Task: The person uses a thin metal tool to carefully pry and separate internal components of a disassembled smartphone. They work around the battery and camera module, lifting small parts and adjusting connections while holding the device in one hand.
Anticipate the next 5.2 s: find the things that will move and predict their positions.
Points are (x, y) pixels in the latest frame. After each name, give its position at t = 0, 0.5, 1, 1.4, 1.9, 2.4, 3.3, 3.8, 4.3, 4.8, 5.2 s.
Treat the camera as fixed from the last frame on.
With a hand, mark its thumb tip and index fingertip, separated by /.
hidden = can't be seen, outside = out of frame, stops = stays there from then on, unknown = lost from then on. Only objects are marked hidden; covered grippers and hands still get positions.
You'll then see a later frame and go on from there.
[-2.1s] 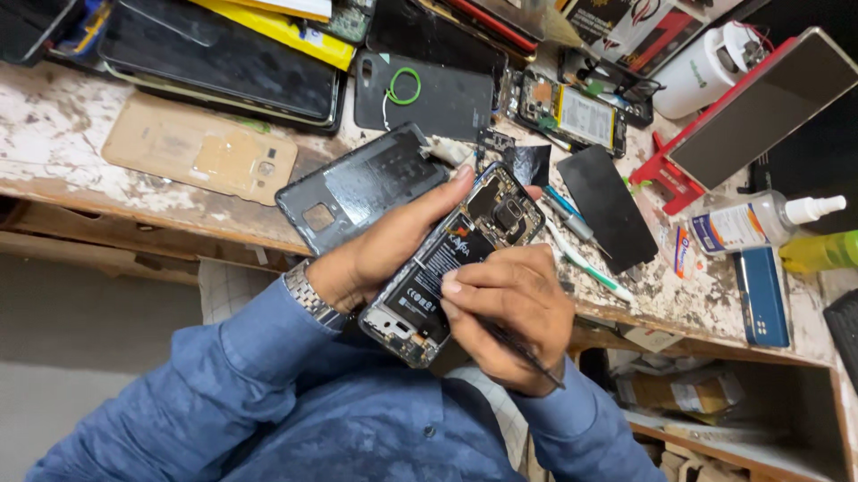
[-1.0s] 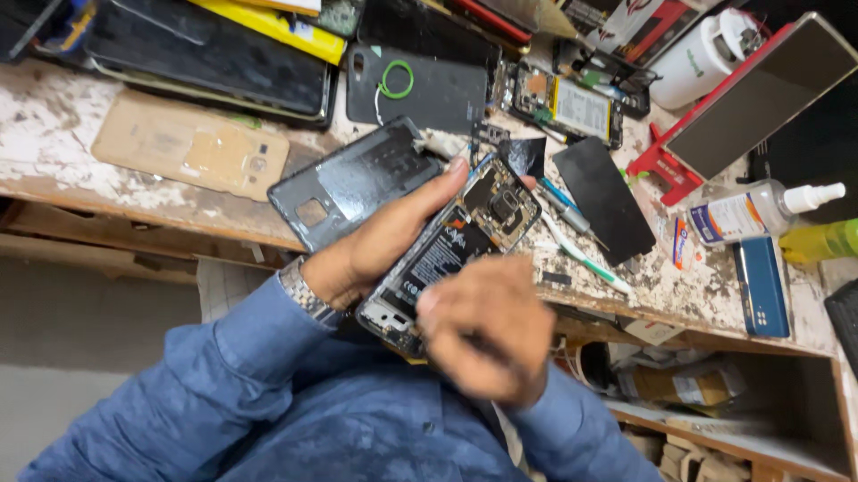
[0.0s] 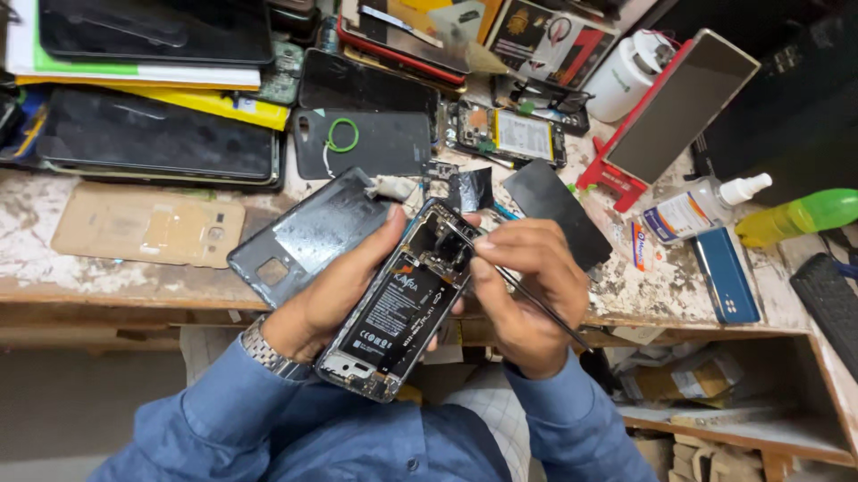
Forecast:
black metal tweezers: (530, 297) (544, 282) (535, 281) (527, 278) (520, 270) (512, 275) (527, 283) (529, 285) (544, 295) (548, 297) (556, 293)
left hand: (392, 207)/(460, 260) (395, 200)/(464, 220) (402, 209)/(470, 231) (405, 217)/(467, 262) (404, 215)/(458, 289) (405, 215)/(457, 280) (399, 208)/(466, 223) stops
right hand: (477, 255)/(485, 246) (502, 253)/(511, 244) (493, 254)/(502, 242) (485, 250)/(494, 238) (472, 243)/(478, 232) (469, 243)/(477, 234) (487, 245)/(494, 240) (491, 251)/(499, 246) (508, 263)/(515, 257) (510, 263)/(517, 257) (519, 256)/(530, 243)

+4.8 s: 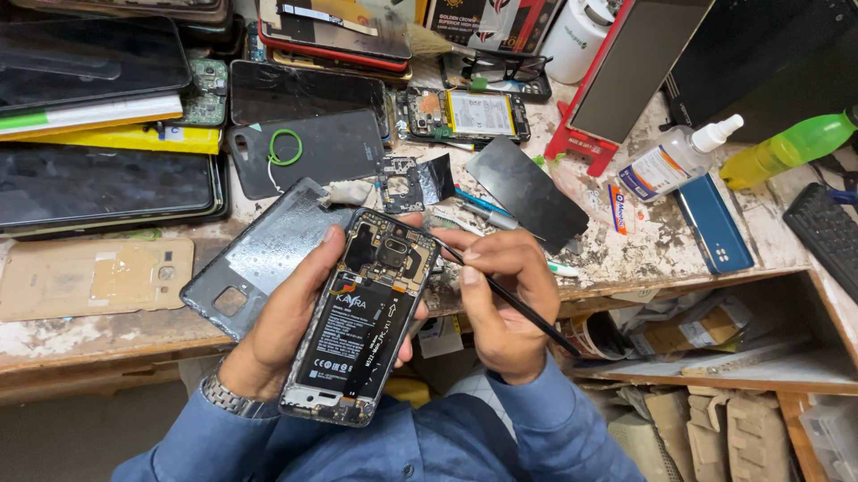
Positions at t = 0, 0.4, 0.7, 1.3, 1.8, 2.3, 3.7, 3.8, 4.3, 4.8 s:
black metal tweezers: (509, 299) (517, 293) (495, 274) (465, 295) (484, 272) (521, 258) (498, 246) (497, 246) (491, 248) (497, 243)
left hand: (332, 225)/(415, 225) (334, 227)/(416, 227) (339, 231)/(413, 249) (352, 238)/(418, 271) (351, 237)/(418, 259) (345, 232)/(418, 261) (350, 231)/(422, 238) (349, 231)/(421, 239) (353, 235)/(420, 247) (353, 230)/(425, 240)
right hand: (466, 268)/(472, 261) (475, 259)/(483, 244) (450, 243)/(444, 226) (444, 258)/(432, 227) (452, 240)/(454, 233) (465, 228)/(474, 223) (444, 251)/(462, 238) (446, 253)/(462, 241) (432, 245)/(454, 239) (448, 254)/(463, 238)

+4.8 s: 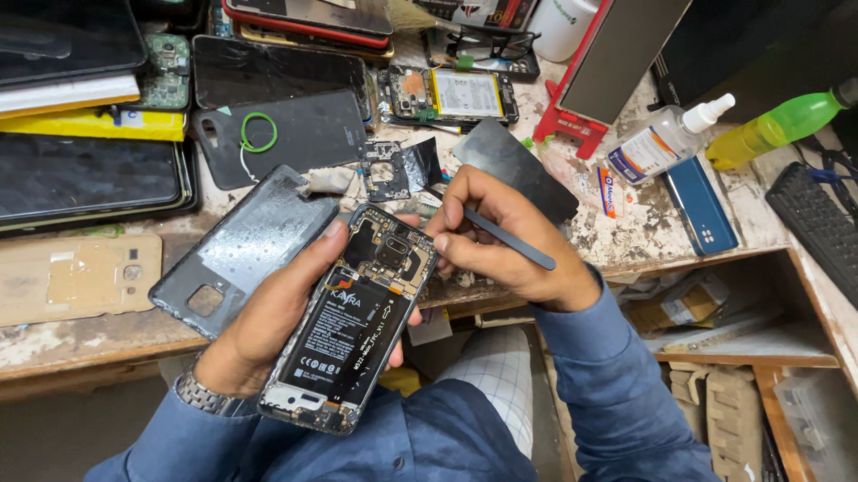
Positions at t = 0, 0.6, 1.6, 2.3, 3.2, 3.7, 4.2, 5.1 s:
opened smartphone with exposed battery: (349, 319) (349, 318) (357, 319) (352, 320) (356, 316) (356, 313) (358, 302) (342, 293)
black metal tweezers: (492, 229) (496, 226) (486, 224) (475, 260) (515, 248) (489, 259) (436, 351) (387, 393)
left hand: (338, 219)/(415, 227) (340, 220)/(414, 228) (341, 224)/(415, 264) (339, 228)/(409, 238) (334, 219)/(408, 213) (327, 217)/(405, 210) (299, 225)/(385, 234) (276, 223)/(367, 230)
right hand: (440, 242)/(456, 224) (442, 240)/(462, 222) (418, 221)/(441, 214) (423, 232)/(436, 223) (466, 216)/(486, 212) (451, 227)/(472, 227) (399, 327)/(406, 332) (349, 392)/(350, 393)

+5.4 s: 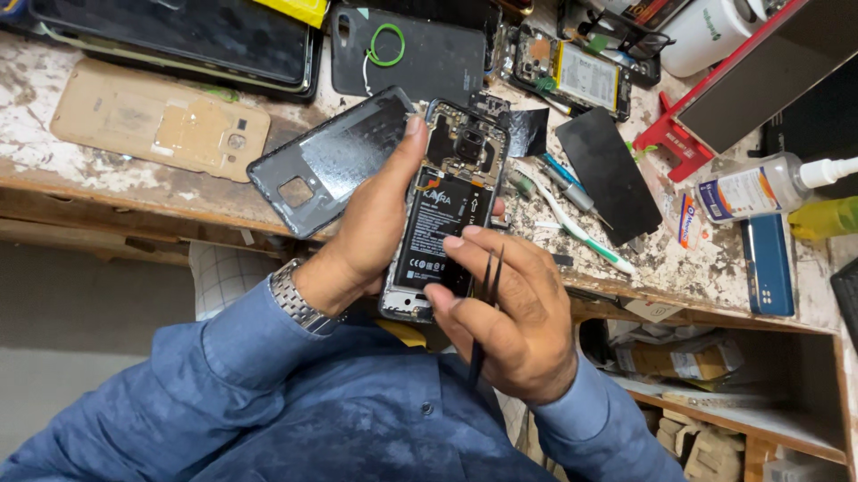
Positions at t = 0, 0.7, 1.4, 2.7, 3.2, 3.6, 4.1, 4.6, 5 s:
opened smartphone with exposed battery: (444, 212) (453, 212) (458, 220) stops
black metal tweezers: (484, 311) (564, 298) (596, 274) (591, 222) (582, 215) (580, 215) (577, 218) (579, 219) (577, 209)
left hand: (411, 118)/(488, 158) (465, 204)/(493, 156) (465, 224)/(497, 166) (412, 123)/(505, 173) (431, 128)/(505, 144) (435, 131)/(503, 145) (431, 129)/(501, 142) (430, 124)/(499, 132) (431, 125)/(499, 132)
right hand: (431, 290)/(455, 295) (508, 270)/(548, 262) (546, 236)/(583, 227) (543, 186)/(569, 170) (542, 176)/(538, 154) (539, 158)/(532, 160) (534, 182)/(534, 155) (539, 175)/(534, 152) (536, 147)/(521, 152)

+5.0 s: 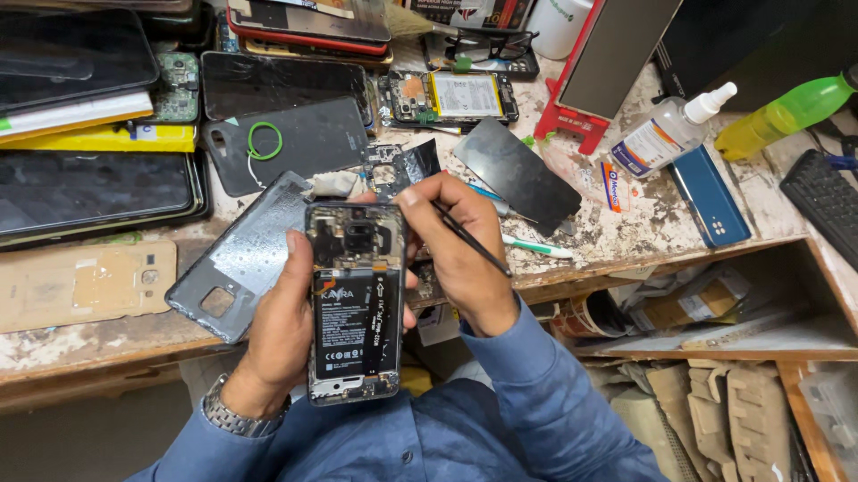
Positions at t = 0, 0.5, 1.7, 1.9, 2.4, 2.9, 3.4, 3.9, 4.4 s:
opened smartphone with exposed battery: (355, 303) (353, 304) (332, 292) (334, 292) (334, 293) (340, 298) (343, 300) (342, 299) (350, 300)
black metal tweezers: (469, 240) (469, 255) (441, 280) (439, 277) (443, 278) (439, 275) (438, 268) (477, 249) (460, 216)
left hand: (287, 230)/(369, 200) (278, 232)/(361, 200) (253, 236)/(362, 241) (253, 236)/(359, 238) (256, 236)/(358, 238) (262, 242)/(343, 228) (269, 242)/(357, 237) (266, 240)/(378, 238) (280, 244)/(381, 240)
right hand: (407, 200)/(399, 208) (410, 213)/(407, 208) (397, 261)/(414, 249) (397, 257)/(415, 248) (399, 254)/(413, 245) (393, 246)/(408, 240) (393, 239)/(409, 235) (435, 206)/(422, 191) (387, 204)/(387, 212)

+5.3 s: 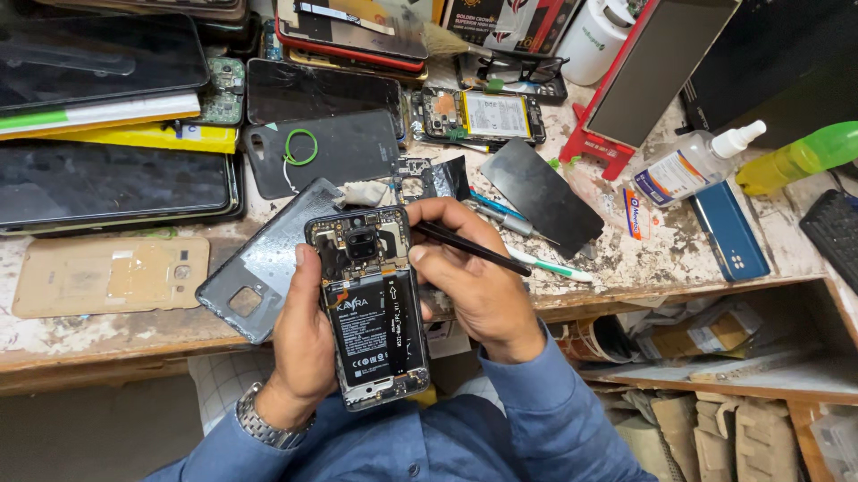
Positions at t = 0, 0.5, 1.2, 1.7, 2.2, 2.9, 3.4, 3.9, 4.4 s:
black metal tweezers: (469, 246) (478, 250) (470, 264) (435, 293) (491, 257) (452, 292) (449, 293) (478, 280) (481, 268)
left hand: (301, 249)/(389, 248) (307, 250)/(386, 248) (304, 255)/(397, 257) (312, 256)/(373, 248) (296, 238)/(397, 243) (316, 258)/(376, 246) (319, 258)/(379, 247) (299, 251)/(398, 248) (301, 242)/(404, 252)
right hand: (415, 250)/(407, 222) (410, 214)/(402, 227) (407, 220)/(406, 226) (411, 216)/(422, 216) (448, 215)/(438, 200) (422, 239)/(428, 238) (425, 238)/(430, 239) (432, 243)/(428, 228) (416, 246)/(429, 233)

